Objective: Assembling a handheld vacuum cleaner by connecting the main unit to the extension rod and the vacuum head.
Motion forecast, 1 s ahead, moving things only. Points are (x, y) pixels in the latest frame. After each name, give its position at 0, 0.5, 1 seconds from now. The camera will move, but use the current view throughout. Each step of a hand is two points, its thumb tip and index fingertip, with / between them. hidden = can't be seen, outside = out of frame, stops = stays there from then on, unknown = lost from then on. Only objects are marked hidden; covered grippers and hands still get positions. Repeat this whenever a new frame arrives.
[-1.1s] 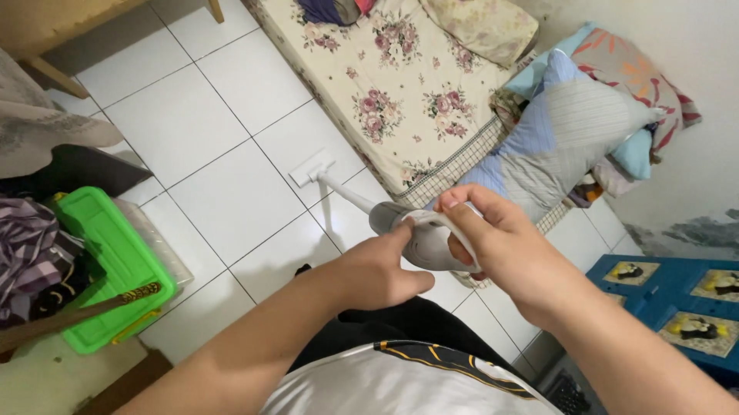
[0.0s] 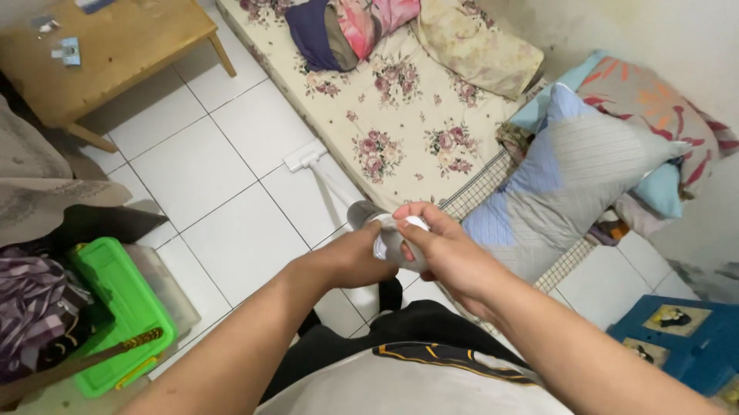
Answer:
white and grey stick vacuum cleaner: (372, 221) (387, 223) (424, 253)
left hand: (393, 272)/(376, 227) (401, 270)/(385, 218) (443, 303)/(433, 265)
right hand: (401, 223)/(396, 222) (412, 219)/(403, 215) (460, 248)/(444, 234)

